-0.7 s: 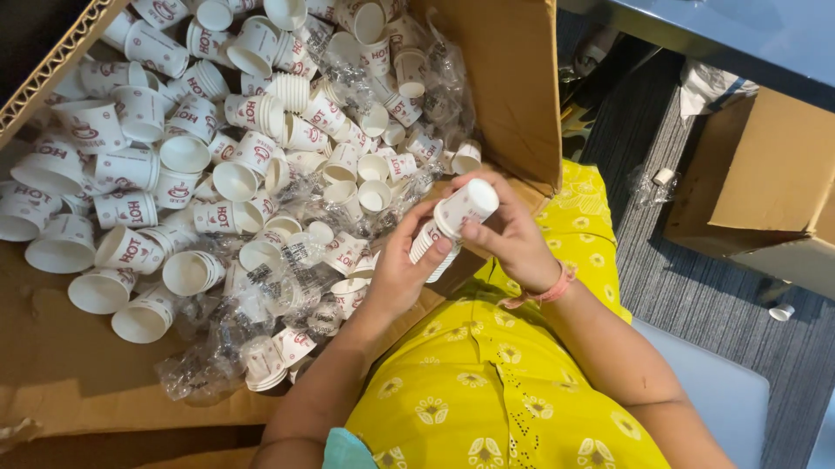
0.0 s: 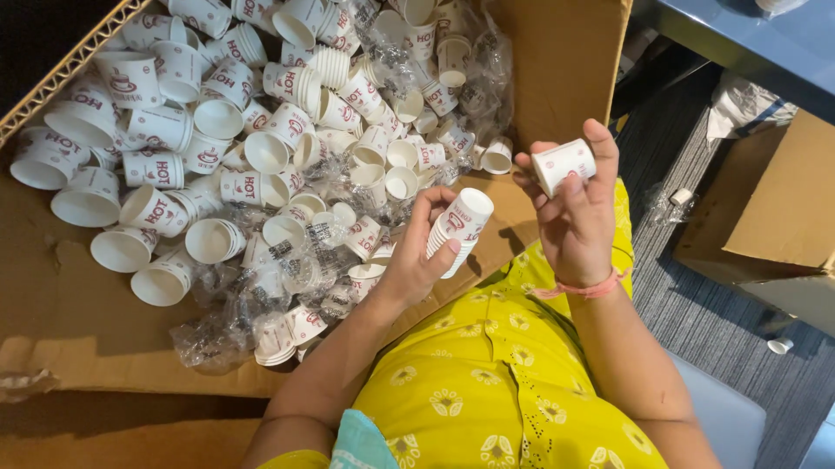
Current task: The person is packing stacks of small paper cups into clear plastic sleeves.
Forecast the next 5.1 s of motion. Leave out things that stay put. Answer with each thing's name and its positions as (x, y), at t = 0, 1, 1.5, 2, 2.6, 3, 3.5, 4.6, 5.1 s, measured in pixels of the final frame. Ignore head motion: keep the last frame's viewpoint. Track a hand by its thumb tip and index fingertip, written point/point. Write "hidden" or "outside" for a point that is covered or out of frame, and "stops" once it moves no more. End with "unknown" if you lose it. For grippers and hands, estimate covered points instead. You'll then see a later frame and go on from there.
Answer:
stack of small white paper cups: (455, 234) (404, 225) (449, 241) (444, 222) (456, 216) (459, 227) (457, 225) (458, 234) (436, 214)
small white paper cup with red print: (564, 165) (406, 184) (431, 191) (456, 197) (468, 200) hidden hidden hidden hidden
small white paper cup with red print: (497, 156) (497, 156) (497, 156) (495, 168) (493, 180) (473, 205) (466, 208) (463, 218) (442, 196)
short stack of white paper cups: hidden hidden hidden hidden hidden hidden (425, 178) (435, 182) (503, 202)
left hand: (460, 238)/(454, 196) (408, 213)/(416, 196) (474, 261)/(462, 204) (459, 226)/(454, 197) (476, 229)/(462, 199) (477, 241)/(473, 203) (471, 242)/(463, 212) (468, 255)/(457, 213) (451, 228)/(440, 194)
right hand: (570, 178)/(578, 133) (469, 181)/(479, 171) (475, 265)/(444, 259) (502, 175)/(488, 154) (491, 203)/(499, 157) (501, 189)/(475, 158) (439, 189)/(427, 139) (427, 183)/(428, 164) (500, 227)/(500, 173)

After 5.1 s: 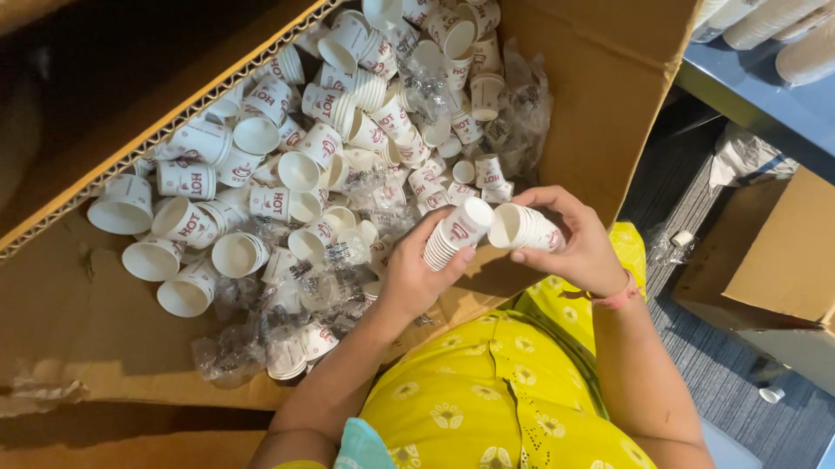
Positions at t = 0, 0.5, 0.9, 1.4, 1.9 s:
stack of small white paper cups: (455, 234) (471, 267) (475, 261) (474, 277) (480, 272)
short stack of white paper cups: (524, 229) (517, 265) (542, 258) (520, 274) (544, 263)
left hand: (470, 250)/(461, 215) (497, 290)/(484, 239) (485, 287)/(476, 241) (500, 295)/(489, 244) (488, 294)/(478, 243)
right hand: (518, 253)/(523, 201) (508, 289)/(499, 244) (525, 283)/(517, 240) (512, 300)/(501, 259) (526, 291)/(518, 250)

